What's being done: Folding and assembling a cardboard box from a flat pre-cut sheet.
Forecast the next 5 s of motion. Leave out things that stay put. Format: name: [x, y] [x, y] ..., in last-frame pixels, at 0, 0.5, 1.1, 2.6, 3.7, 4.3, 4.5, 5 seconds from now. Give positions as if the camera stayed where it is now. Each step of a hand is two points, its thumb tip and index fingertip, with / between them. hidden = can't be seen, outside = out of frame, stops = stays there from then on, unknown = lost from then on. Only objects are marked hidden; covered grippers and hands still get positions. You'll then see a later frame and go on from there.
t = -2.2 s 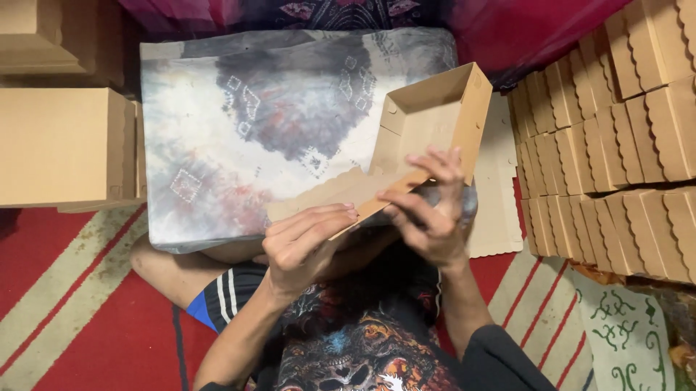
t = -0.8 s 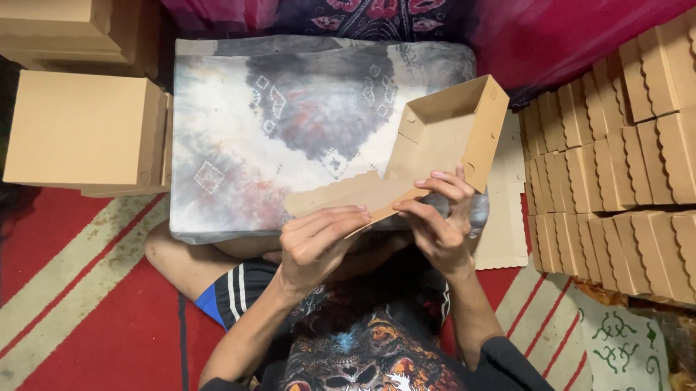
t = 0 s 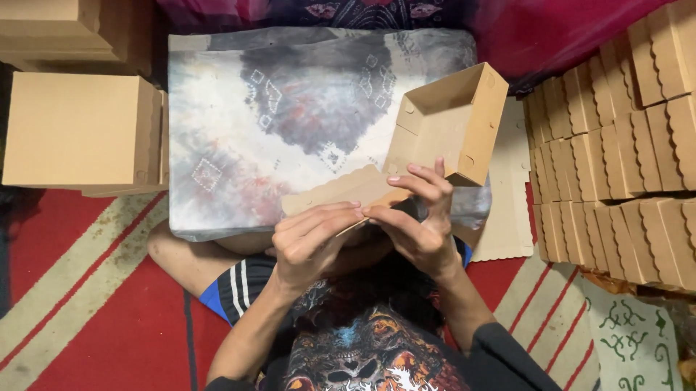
brown cardboard box with scalloped hinged lid: [413, 161] [413, 161] [411, 159] [401, 158] [404, 164] [354, 139] [359, 135] [358, 131]
left hand: [357, 217]/[364, 217] [357, 214]/[363, 220] [353, 214]/[357, 219] [340, 209]/[347, 215] [333, 224]/[331, 203] [358, 239]/[364, 231] [372, 251]/[369, 225] [311, 189]/[306, 170]
right hand: [368, 214]/[365, 208] [438, 177]/[435, 173] [442, 170]/[444, 167] [438, 173]/[440, 170] [441, 184]/[438, 164] [414, 157]/[402, 126] [412, 168]/[416, 157] [394, 179]/[404, 147]

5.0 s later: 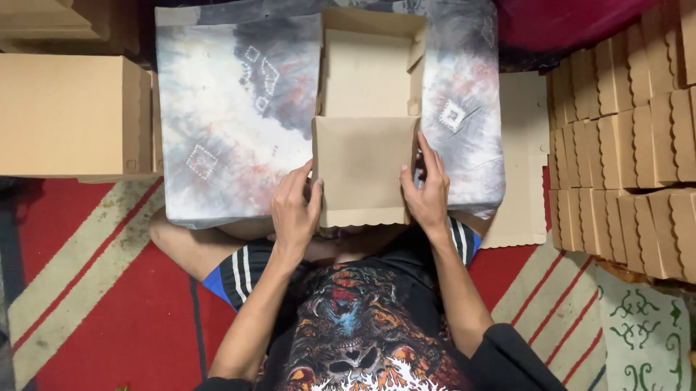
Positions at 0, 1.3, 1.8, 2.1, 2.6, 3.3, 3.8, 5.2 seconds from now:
left hand: [317, 179]/[312, 160] [328, 167]/[318, 144] [320, 160]/[308, 141] [318, 154]/[303, 135] [315, 132]/[316, 137] [313, 114]/[315, 129] [317, 136]/[314, 159] [305, 190]/[314, 182]
right hand: [405, 169]/[418, 134] [409, 165]/[405, 155] [403, 160]/[414, 149] [406, 154]/[413, 142] [408, 133]/[409, 136] [410, 113]/[408, 133] [407, 128]/[412, 154] [408, 190]/[410, 182]

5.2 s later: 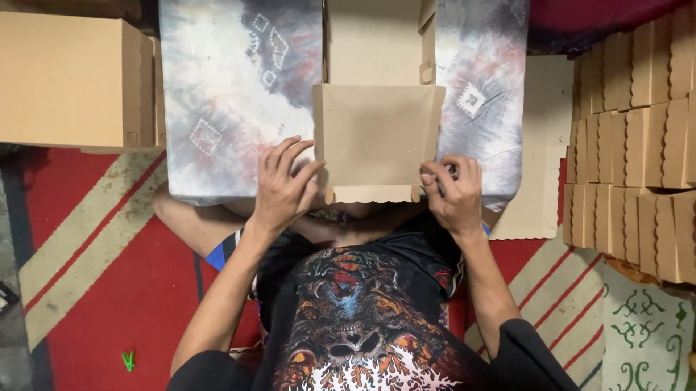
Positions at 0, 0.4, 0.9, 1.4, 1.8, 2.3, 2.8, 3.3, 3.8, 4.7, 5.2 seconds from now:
left hand: [312, 171]/[322, 163] [342, 200]/[335, 168] [332, 193]/[324, 189] [326, 175]/[322, 175] [362, 206]/[364, 194] [364, 209]/[362, 179] [369, 218]/[365, 180] [361, 215]/[363, 183] [364, 214]/[361, 180] [307, 186]/[312, 183] [302, 183]/[306, 183]
right hand: [422, 176]/[424, 167] [401, 201]/[422, 162] [420, 196]/[425, 176] [415, 180]/[427, 183] [409, 169]/[424, 171] [370, 208]/[376, 176] [369, 212]/[376, 177] [383, 207]/[391, 174] [381, 206]/[382, 173] [431, 186]/[423, 182] [435, 194]/[424, 188]

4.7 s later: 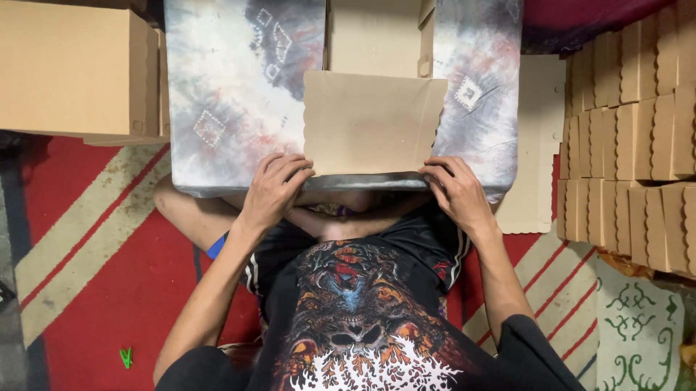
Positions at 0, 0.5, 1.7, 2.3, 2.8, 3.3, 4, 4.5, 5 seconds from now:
brown cardboard box with scalloped hinged lid: [374, 77] [373, 78] [376, 81] [383, 78] [366, 80] [365, 78] [363, 79] [358, 70] [360, 74]
left hand: [308, 174]/[313, 171] [303, 171]/[307, 172] [410, 190]/[415, 175] [410, 187]/[424, 176] [375, 189]/[380, 171] [372, 189]/[378, 172] stops
right hand: [429, 176]/[420, 172] [432, 184]/[421, 178] [417, 177]/[419, 153] [439, 184]/[433, 167] [398, 183]/[394, 183] [395, 183]/[390, 181] [389, 181]/[387, 180] [381, 184]/[386, 177] [384, 184]/[398, 187]

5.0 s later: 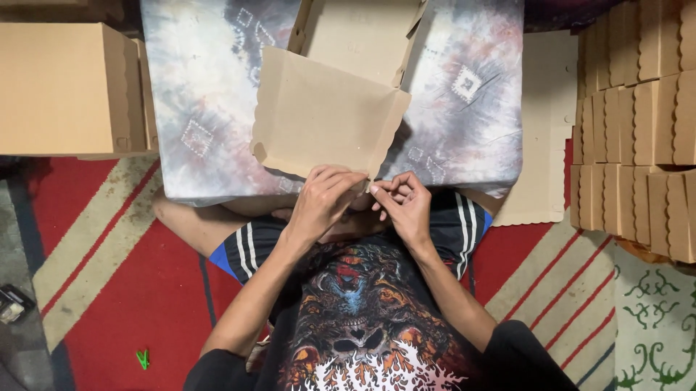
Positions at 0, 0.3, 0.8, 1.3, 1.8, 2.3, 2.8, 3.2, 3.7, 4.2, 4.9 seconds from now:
brown cardboard box with scalloped hinged lid: [341, 74] [341, 73] [334, 70] [347, 90] [350, 90] [348, 88] [346, 89] [344, 86] [346, 84] [351, 78] [352, 75]
left hand: [357, 192]/[366, 178] [360, 192]/[367, 174] [329, 187]/[328, 183] [350, 205]/[349, 195] [313, 178]/[295, 192] [304, 173]/[294, 192] [303, 174]/[293, 194] [299, 175]/[294, 193] [303, 191]/[303, 188] [316, 193]/[320, 190] [319, 187]/[320, 189]
right hand: [374, 189]/[390, 190] [368, 189]/[381, 187] [366, 183]/[377, 191] [407, 170]/[425, 184] [412, 166]/[428, 190] [407, 169]/[424, 193] [404, 170]/[420, 195] [384, 168]/[415, 165] [312, 199]/[317, 189] [329, 198]/[328, 182] [326, 196]/[327, 186]

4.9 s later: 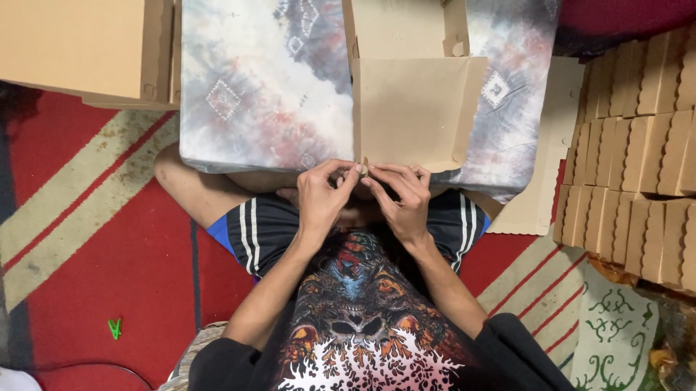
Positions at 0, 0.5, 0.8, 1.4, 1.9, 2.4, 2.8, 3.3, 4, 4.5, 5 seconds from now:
left hand: [359, 168]/[358, 171] [346, 165]/[346, 166] [342, 161]/[347, 163] [343, 175]/[348, 162] [350, 175]/[351, 164] [349, 175]/[354, 162] [369, 162]/[345, 182] [348, 147]/[329, 165] [351, 155]/[334, 173] stops
right hand: [363, 178]/[367, 169] [354, 171]/[357, 164] [359, 169]/[357, 164] [359, 166]/[358, 164] [361, 171]/[362, 164] [364, 186]/[352, 165] [456, 148]/[475, 157] [439, 157]/[455, 183] [442, 159]/[459, 190] [442, 155]/[457, 185] [440, 162]/[456, 189]

